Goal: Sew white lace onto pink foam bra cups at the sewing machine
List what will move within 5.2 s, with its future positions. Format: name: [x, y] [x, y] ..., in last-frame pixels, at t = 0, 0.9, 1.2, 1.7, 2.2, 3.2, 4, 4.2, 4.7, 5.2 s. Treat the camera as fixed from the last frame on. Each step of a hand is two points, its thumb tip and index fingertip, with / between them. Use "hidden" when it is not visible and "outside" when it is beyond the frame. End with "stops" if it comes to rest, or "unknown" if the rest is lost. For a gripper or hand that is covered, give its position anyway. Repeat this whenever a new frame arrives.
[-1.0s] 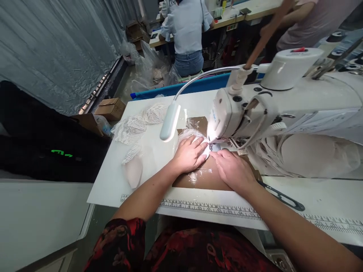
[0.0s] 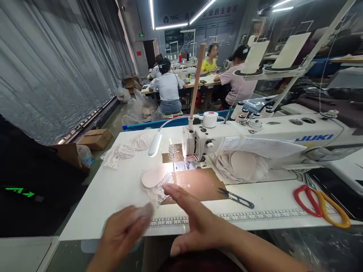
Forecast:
pink foam bra cup with white lace: [156, 182] [127, 190] [127, 187] stops
pink foam bra cup with white lace: [142, 218] [168, 222] [178, 223] [184, 220] [183, 209] [181, 206] [187, 192] [190, 213] [184, 216] [184, 219]
left hand: [141, 219]/[139, 228] [143, 200]/[140, 185] [173, 228]/[178, 215] [179, 225]/[180, 192] [170, 219]/[172, 216] [158, 198]/[172, 209] [175, 221]/[174, 224] [165, 217]/[165, 195] [161, 216]/[165, 211] [184, 221]/[187, 215]

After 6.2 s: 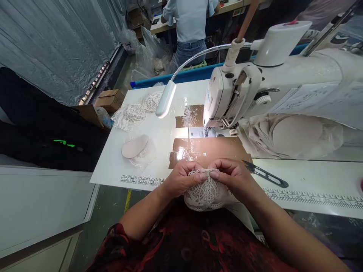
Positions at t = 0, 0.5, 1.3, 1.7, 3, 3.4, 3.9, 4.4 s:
pink foam bra cup with white lace: [205, 190] [184, 132] [193, 143] [191, 137] [202, 166] [201, 161] [193, 152] [191, 152]
left hand: [208, 175]/[201, 179] [192, 137]/[189, 143] [205, 144]/[208, 140] [204, 141]/[207, 136] [205, 155]/[210, 147] [203, 150]/[208, 140] [194, 146]/[205, 139] [201, 152]/[197, 152]
right hand: [209, 173]/[209, 174] [223, 152]/[218, 151] [217, 147]/[207, 141] [218, 147]/[207, 140] [218, 150]/[209, 145] [218, 147]/[210, 142] [216, 146]/[209, 141] [218, 148]/[211, 144]

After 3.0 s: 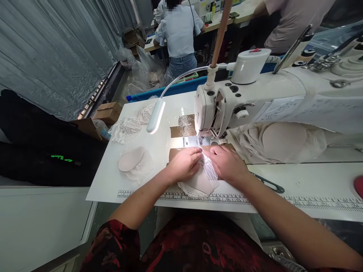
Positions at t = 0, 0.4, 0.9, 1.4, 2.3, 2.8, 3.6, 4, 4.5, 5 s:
pink foam bra cup with white lace: [199, 175] [197, 170] [189, 162] [187, 161] [187, 161] [186, 159] [185, 160] [185, 155] [183, 147] [181, 142]
left hand: [201, 164]/[205, 156] [198, 159]/[202, 149] [189, 156]/[200, 148] [196, 161]/[193, 162] [195, 166]/[203, 164] [193, 165]/[203, 163] [194, 164]/[202, 156] [192, 160]/[202, 152] [193, 152]/[200, 147] [192, 148]/[200, 144]
right hand: [212, 158]/[204, 154] [213, 156]/[205, 151] [211, 155]/[203, 150] [212, 157]/[206, 153] [217, 171]/[206, 169] [216, 171]/[205, 169] [216, 168]/[206, 164] [214, 163]/[205, 161] [210, 156]/[203, 154] [211, 153]/[200, 146]

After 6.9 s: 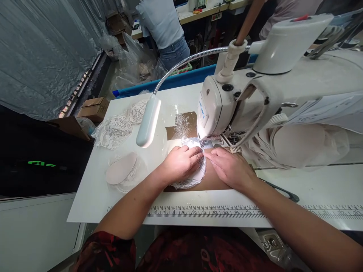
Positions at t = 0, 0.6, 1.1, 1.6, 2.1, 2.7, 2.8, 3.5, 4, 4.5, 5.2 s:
pink foam bra cup with white lace: [187, 164] [187, 161] [186, 155] [184, 149] stops
left hand: [199, 162]/[201, 154] [197, 160]/[202, 151] [195, 160]/[202, 152] [195, 155]/[200, 147] [199, 165]/[201, 156] [195, 158]/[197, 156] [194, 157]/[197, 155] [193, 156]/[197, 154] [198, 163]/[203, 156] [199, 162]/[202, 155] [197, 164]/[199, 161]
right hand: [216, 161]/[204, 157] [212, 158]/[204, 153] [213, 158]/[202, 152] [213, 158]/[202, 151] [213, 157]/[204, 153] [210, 164]/[196, 160] [211, 160]/[197, 154] [207, 164]/[196, 161] [211, 162]/[203, 159] [212, 161]/[202, 156] [212, 167]/[201, 164]

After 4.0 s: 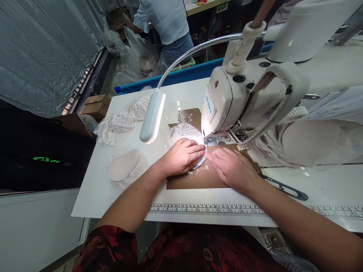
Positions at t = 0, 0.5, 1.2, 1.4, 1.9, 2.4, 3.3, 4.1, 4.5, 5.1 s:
pink foam bra cup with white lace: [126, 167] [126, 167] [126, 167] [126, 167] [126, 167] [126, 167] [126, 167] [126, 167] [126, 167] [180, 199]
pink foam bra cup with white lace: [187, 145] [186, 144] [187, 144] [188, 144] [188, 144] [186, 144] [186, 143] [181, 137] [176, 135] [170, 131]
left hand: [202, 160]/[207, 153] [203, 159]/[206, 152] [201, 161]/[202, 159] [201, 162]/[203, 160] [201, 163]/[204, 160] [205, 156]/[207, 150] [203, 162]/[207, 158] [192, 146]/[197, 139] [176, 141]/[174, 132] [168, 187]/[168, 177]
right hand: [215, 160]/[207, 157] [216, 159]/[206, 153] [216, 164]/[205, 161] [217, 166]/[205, 163] [215, 162]/[205, 158] [217, 161]/[207, 157] [217, 157]/[207, 155] [215, 155]/[205, 149] [213, 157]/[205, 151] [216, 157]/[208, 152]

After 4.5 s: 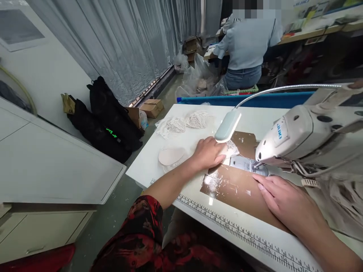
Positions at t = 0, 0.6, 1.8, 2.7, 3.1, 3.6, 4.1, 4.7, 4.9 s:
pink foam bra cup with white lace: [173, 157] [217, 202] [236, 190] [232, 180] [231, 179] [229, 173] [231, 173] stops
pink foam bra cup with white lace: [220, 150] [215, 144] stops
left hand: [225, 154]/[224, 146] [211, 185]/[212, 178] [252, 183]/[255, 172] [250, 189]/[254, 180] [248, 188]/[254, 179] [248, 180]/[252, 172] [246, 179]/[254, 179] [246, 180]/[255, 178] [250, 179]/[258, 176]
right hand: [263, 185]/[252, 176] [267, 186]/[257, 178] [263, 184]/[257, 178] [275, 185]/[259, 177] [271, 188]/[255, 180] [270, 184]/[255, 173] [273, 188]/[256, 178] [269, 186]/[254, 177] [269, 184]/[255, 175]

